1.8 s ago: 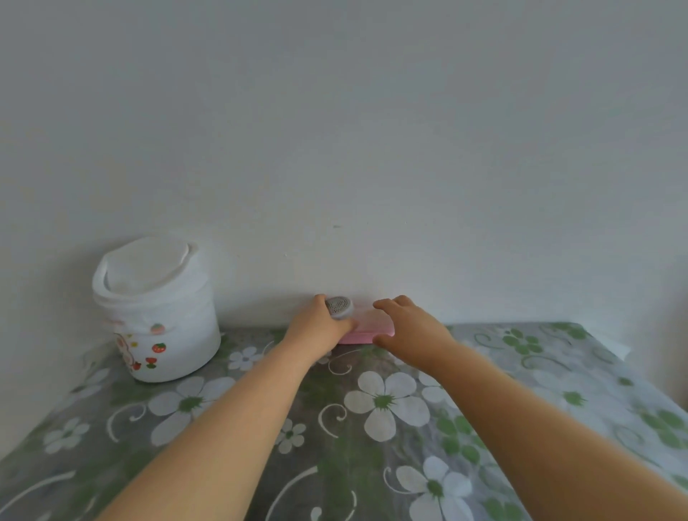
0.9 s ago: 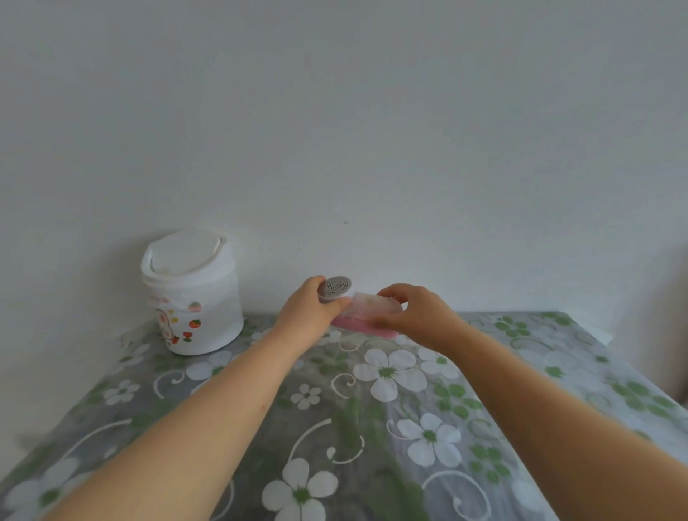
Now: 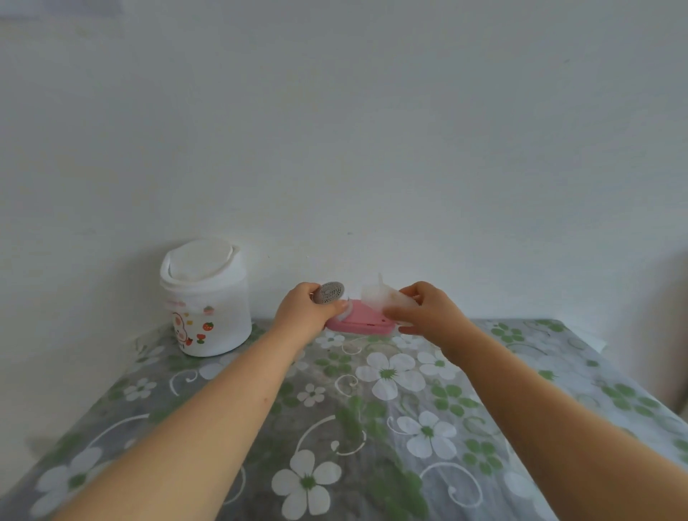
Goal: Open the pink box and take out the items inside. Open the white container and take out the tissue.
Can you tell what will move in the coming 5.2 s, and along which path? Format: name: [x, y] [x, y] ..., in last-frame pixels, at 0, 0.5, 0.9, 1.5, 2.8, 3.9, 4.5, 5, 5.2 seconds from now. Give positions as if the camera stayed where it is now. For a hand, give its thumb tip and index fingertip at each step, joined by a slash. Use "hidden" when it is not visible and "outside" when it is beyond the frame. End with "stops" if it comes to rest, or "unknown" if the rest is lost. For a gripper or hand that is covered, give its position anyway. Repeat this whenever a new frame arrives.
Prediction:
pink lint remover: [350, 315] [376, 330] [381, 336] [376, 338] stops
translucent plastic lint cover: [385, 298] [405, 306] [406, 314] [397, 265] [234, 246] [317, 252] [333, 247] [352, 246] [363, 242]
white swing-lid bin with rabbit print: [206, 300] [206, 300] [206, 300] [206, 300] [206, 299] [277, 326] [294, 331] [303, 338] [305, 338]
left hand: [347, 300]/[327, 290] [373, 323]/[351, 310] [376, 330]/[356, 318] [321, 274]/[312, 270] [165, 261]/[179, 269] [219, 257]/[223, 294] [261, 249]/[259, 281] [315, 284]/[278, 246] [307, 293]/[286, 245]
right hand: [384, 314]/[395, 302] [400, 315]/[410, 317] [404, 322]/[414, 323] [392, 266]/[396, 288] [235, 250]/[251, 259] [319, 251]/[319, 271] [333, 251]/[336, 268] [352, 250]/[353, 265] [363, 248]/[366, 258]

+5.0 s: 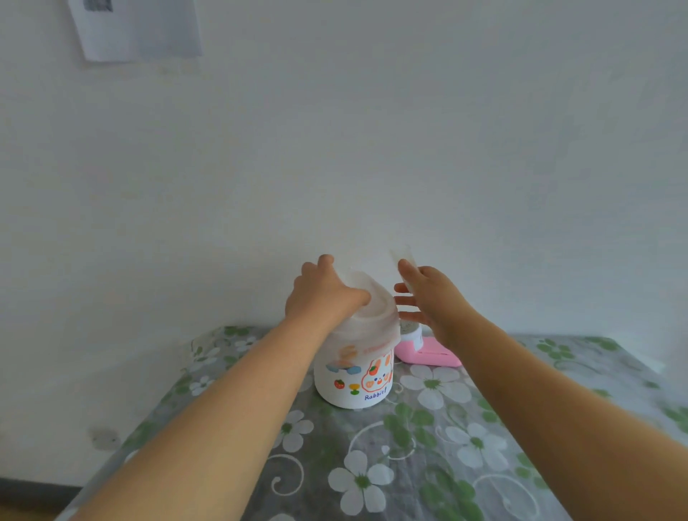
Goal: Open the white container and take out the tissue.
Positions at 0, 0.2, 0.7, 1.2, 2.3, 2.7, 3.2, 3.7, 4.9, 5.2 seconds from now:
translucent plastic lint cover: [403, 258] [414, 255] [406, 266] [404, 268] [389, 266] [389, 269] [385, 277] [394, 241] [392, 263] [393, 253]
left hand: [367, 293]/[330, 257] [358, 302]/[337, 256] [355, 307]/[348, 249] [383, 279]/[384, 252] [351, 298]/[340, 251] [351, 299]/[341, 252] [349, 299]/[342, 251] [346, 300]/[343, 252] [348, 300]/[344, 252] [342, 259]/[349, 247]
right hand: [402, 262]/[400, 276] [412, 260]/[413, 269] [402, 269]/[414, 273] [418, 282]/[417, 256] [381, 249]/[394, 242] [383, 250]/[398, 250] [374, 253]/[383, 257] [415, 225]/[407, 218] [411, 249]/[399, 238] [420, 243]/[410, 232]

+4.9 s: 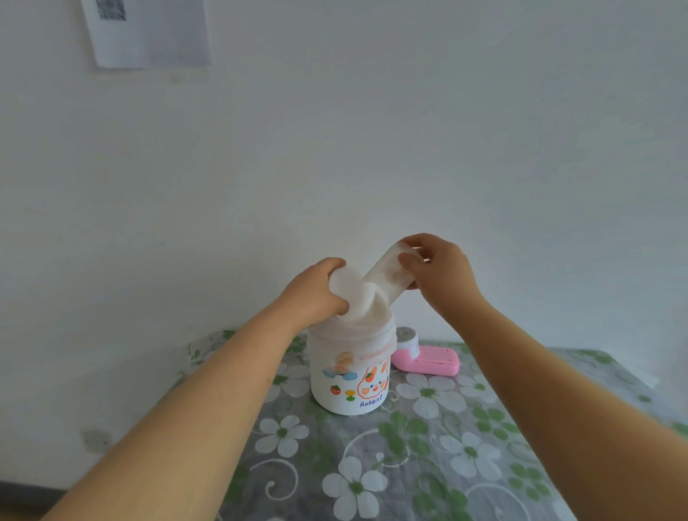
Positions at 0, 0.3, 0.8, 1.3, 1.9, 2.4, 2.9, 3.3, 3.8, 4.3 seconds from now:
translucent plastic lint cover: [390, 272] [392, 262] [392, 255] [389, 254] [391, 260] [389, 262] [398, 266] [399, 265] [404, 265] [412, 258]
left hand: [346, 307]/[344, 259] [341, 266]/[349, 255] [373, 283]/[391, 263] [370, 282]/[386, 268] [376, 270]/[377, 267] [376, 276]/[372, 275] [355, 290]/[358, 295] [359, 295]/[376, 302] [360, 305]/[379, 309] [385, 311]/[379, 309]
right hand: [410, 258]/[398, 247] [419, 253]/[409, 241] [414, 248]/[407, 242] [413, 243]/[406, 237] [415, 249]/[407, 242] [412, 250]/[405, 244] [419, 252]/[409, 242] [421, 252]/[412, 242] [427, 253]/[419, 243] [435, 247]/[429, 238]

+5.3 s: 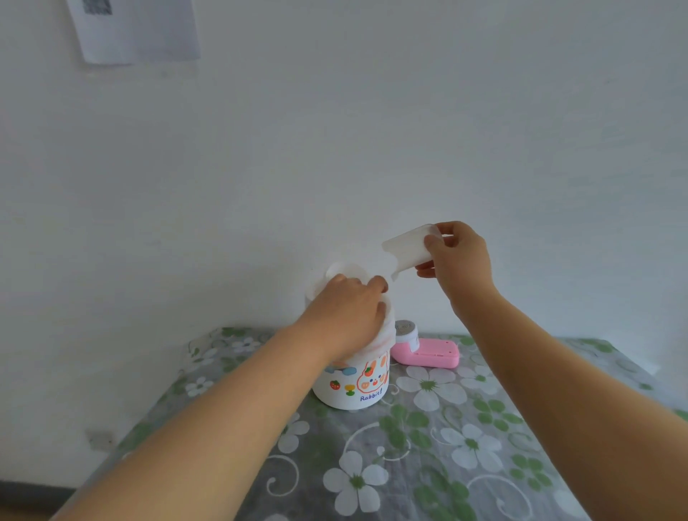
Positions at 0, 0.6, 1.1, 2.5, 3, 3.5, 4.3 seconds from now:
translucent plastic lint cover: [409, 248] [414, 248] [426, 254] [345, 275] [302, 271] [294, 277] [415, 258]
white swing-lid bin with rabbit print: [353, 363] [353, 363] [354, 349] [297, 322] [262, 305] stops
left hand: [381, 293]/[382, 281] [394, 311]/[391, 284] [343, 280]/[354, 271] [270, 264]/[238, 274] [236, 273]/[234, 274] [239, 274]/[232, 271] [352, 263]/[351, 247]
right hand: [435, 239]/[429, 233] [441, 238]/[434, 233] [438, 263]/[433, 242] [343, 269]/[345, 275] [304, 267]/[305, 271] [296, 272]/[296, 276] [412, 249]/[411, 259]

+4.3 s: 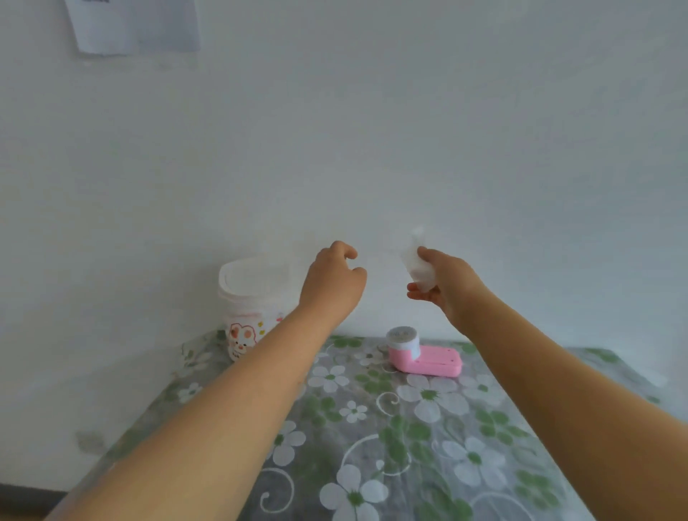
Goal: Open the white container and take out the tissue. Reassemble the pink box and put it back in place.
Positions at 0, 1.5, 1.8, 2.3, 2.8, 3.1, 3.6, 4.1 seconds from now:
pink lint remover: [423, 358] [404, 328] [396, 324] [398, 319] [405, 320] [411, 320] [414, 318] [403, 319]
translucent plastic lint cover: [419, 263] [444, 326] [431, 314] [423, 317] [422, 317] [423, 316] [424, 315] [414, 321]
left hand: [354, 267]/[353, 250] [397, 319]/[379, 294] [385, 308]/[371, 289] [389, 302]/[379, 287] [390, 303]/[396, 295] [396, 303]/[404, 296] [410, 307]/[406, 294] [402, 306]/[374, 292]
right hand: [416, 254]/[415, 264] [432, 326]/[433, 332] [424, 326]/[433, 312] [416, 331]/[422, 314] [414, 328]/[422, 316] [416, 325]/[423, 309] [408, 318]/[423, 301] [433, 313]/[428, 328]

